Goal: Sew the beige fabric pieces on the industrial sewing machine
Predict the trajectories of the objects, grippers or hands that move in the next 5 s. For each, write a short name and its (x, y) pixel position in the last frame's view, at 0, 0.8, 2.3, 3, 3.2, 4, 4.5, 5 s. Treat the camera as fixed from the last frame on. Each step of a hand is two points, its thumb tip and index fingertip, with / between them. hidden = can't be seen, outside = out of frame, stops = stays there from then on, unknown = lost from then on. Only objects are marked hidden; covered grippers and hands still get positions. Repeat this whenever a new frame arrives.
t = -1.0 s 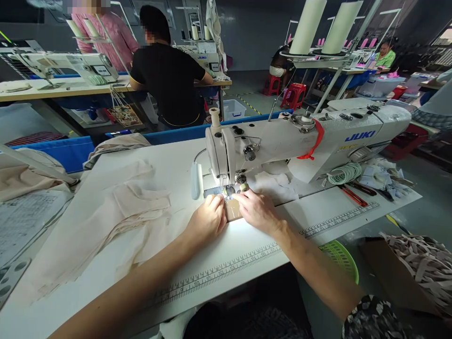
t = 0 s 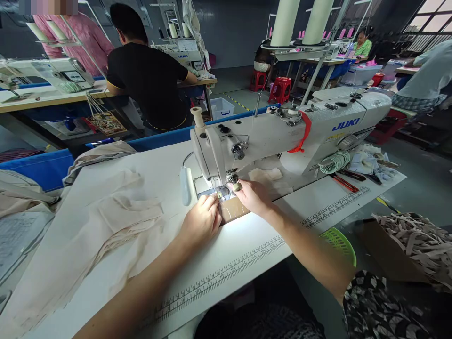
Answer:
sheer beige sewn fabric panel: (160, 245) (168, 256) hidden hidden hidden hidden hidden hidden
small white fabric piece: hidden hidden hidden (257, 188) (221, 213) (219, 212) (220, 216) (221, 210)
sheer beige fabric piece: (97, 228) (97, 228) (97, 228) (97, 228) (97, 228) (86, 247) (118, 250) (170, 268)
left hand: (217, 209)/(223, 202) (190, 213)/(188, 218) unknown
right hand: (231, 185)/(233, 192) (198, 298)/(185, 248) (269, 178)/(266, 177) (269, 180)/(266, 183) (270, 181)/(268, 183) (271, 183)/(265, 184) (224, 226)/(222, 217) (223, 219)/(225, 219)

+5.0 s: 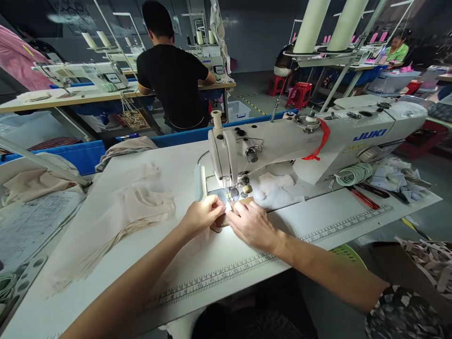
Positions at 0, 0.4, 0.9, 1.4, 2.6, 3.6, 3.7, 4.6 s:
small white fabric piece: (228, 210) (227, 210) (228, 208) (229, 208) (231, 197) (224, 209) (222, 213) (223, 220)
sheer beige fabric piece: (177, 259) (181, 256) (181, 256) (190, 239) (187, 224) (182, 242) (177, 248) (131, 291)
sheer beige fabric piece: (113, 218) (113, 218) (113, 218) (113, 218) (113, 218) (113, 218) (113, 218) (114, 233)
left hand: (224, 208)/(221, 213) (221, 206)/(220, 212) (222, 205)/(220, 211) (227, 223)/(233, 213) (226, 213)/(232, 204) (208, 201)/(208, 207) (206, 201)/(203, 211) (158, 220)/(161, 220)
right hand: (230, 219)/(232, 219) (233, 218)/(230, 217) (237, 213)/(231, 212) (234, 216)/(228, 211) (243, 187)/(241, 192) (243, 196)/(244, 206) unknown

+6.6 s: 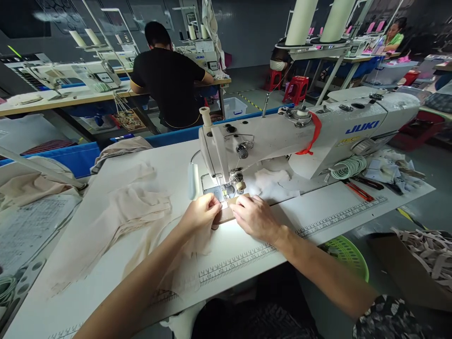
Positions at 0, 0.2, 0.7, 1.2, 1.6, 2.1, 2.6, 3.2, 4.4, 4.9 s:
small white fabric piece: (226, 206) (226, 207) (226, 204) (227, 205) (225, 198) (226, 196) (227, 195) (226, 195) hidden hidden
sheer beige fabric piece: (182, 271) (182, 273) (176, 269) (174, 273) (174, 264) (178, 260) (176, 260) (175, 256) (231, 333) (221, 292)
sheer beige fabric piece: (160, 239) (157, 241) (151, 243) (151, 247) (152, 240) (156, 236) (154, 237) (156, 232) outside hidden
left hand: (219, 206)/(216, 210) (219, 205)/(216, 210) (217, 210)/(223, 209) (222, 221)/(230, 210) (222, 213)/(228, 204) (223, 211)/(228, 203) (224, 210)/(228, 203) (222, 208)/(227, 205) (137, 313)/(121, 338) (184, 316)/(174, 332)
right hand: (236, 210)/(234, 213) (235, 210)/(228, 209) (233, 213)/(228, 212) (234, 214)/(227, 210) (243, 198)/(236, 201) (244, 200)/(237, 204) (242, 200)/(237, 204) (239, 184)/(240, 189) (232, 338)/outside (230, 281)/(238, 286)

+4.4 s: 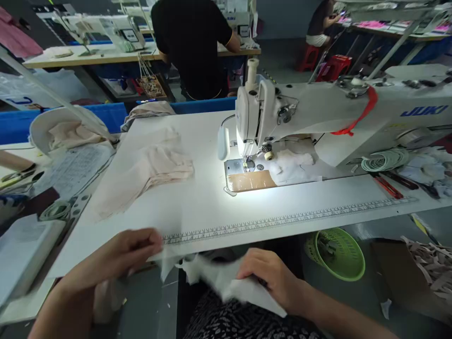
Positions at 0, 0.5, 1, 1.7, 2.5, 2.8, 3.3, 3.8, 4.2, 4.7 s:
sheer beige fabric piece: (233, 282) (224, 254) hidden hidden hidden hidden hidden hidden hidden hidden
small white fabric piece: hidden hidden (287, 170) (285, 172) (246, 183) (240, 182) (238, 182) (242, 178) stops
sheer beige fabric piece: (141, 174) (141, 174) (141, 174) (141, 174) (143, 180) (139, 183) (188, 211) (194, 209) (194, 210) (197, 217)
left hand: (163, 247)/(150, 262) (195, 262)/(185, 272) (253, 272)/(260, 266) (274, 177)/(266, 183) (174, 170)/(174, 172) (164, 160)/(166, 165) (238, 176)/(230, 181) (240, 177)/(231, 179) (238, 178)/(231, 179) (238, 176)/(238, 178)
right hand: (240, 282)/(236, 285) (235, 246)/(242, 252) (303, 172)/(302, 174) (293, 177)/(291, 178) (260, 181)/(253, 189) (253, 185)/(247, 188) (241, 188)/(244, 186) (249, 183)/(247, 183) (249, 183)/(245, 184) (248, 185)/(242, 186)

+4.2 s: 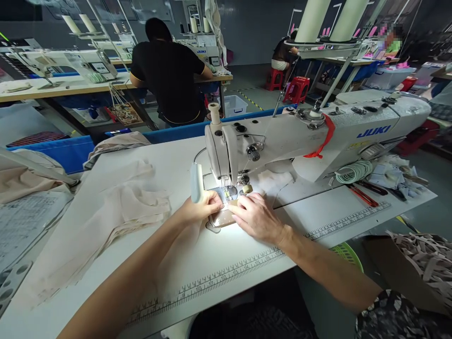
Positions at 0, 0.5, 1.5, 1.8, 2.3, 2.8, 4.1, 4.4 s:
small white fabric piece: (226, 207) (228, 209) (228, 198) (228, 196) (229, 196) (228, 195) (220, 221) (225, 221)
sheer beige fabric piece: (173, 259) (166, 275) (175, 249) (178, 246) (178, 243) (177, 240) (105, 330) (101, 330)
sheer beige fabric piece: (105, 221) (105, 221) (105, 221) (105, 221) (105, 221) (105, 221) (105, 221) (107, 237)
left hand: (223, 207)/(215, 208) (222, 205)/(223, 206) (226, 210)/(232, 201) (227, 209)/(230, 202) (226, 212)/(229, 204) (225, 208)/(228, 202) (169, 233)/(168, 240) (137, 220)/(141, 209)
right hand: (235, 212)/(231, 213) (233, 215)/(228, 215) (246, 196)/(244, 203) (245, 198)/(242, 203) (242, 184)/(245, 192) (243, 185)/(246, 195) (228, 211)/(237, 224) (240, 201)/(245, 211)

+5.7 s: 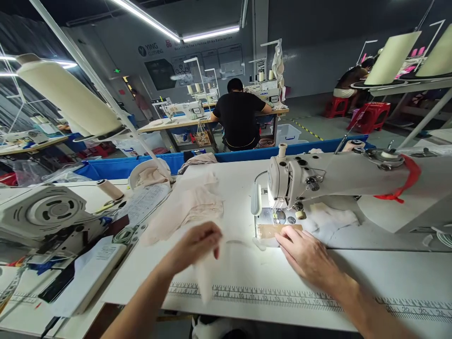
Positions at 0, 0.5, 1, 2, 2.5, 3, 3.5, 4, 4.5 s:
small white fabric piece: (267, 242) (265, 237) (279, 227) (278, 234) (282, 235) (277, 224) (277, 220) stops
sheer beige fabric piece: (205, 278) (205, 278) (263, 251) (263, 256) (258, 251) (251, 247) (251, 241) (249, 238) (252, 234)
sheer beige fabric piece: (194, 247) (220, 240) (219, 234) (218, 238) (217, 237) (215, 235) stops
left hand: (223, 233)/(218, 240) (251, 223)/(245, 231) (276, 228)/(268, 231) (276, 231)/(270, 237) (275, 246)/(285, 240) (276, 241)/(279, 232) (276, 235)/(279, 229) (275, 236)/(277, 230) (274, 232)/(279, 227)
right hand: (288, 242)/(280, 245) (271, 239)/(270, 232) (295, 229)/(286, 229) (291, 240)/(284, 241) (289, 242)/(284, 244) (302, 232)/(288, 228) (302, 232)/(290, 232) (292, 213)/(292, 220) (291, 211)/(293, 221)

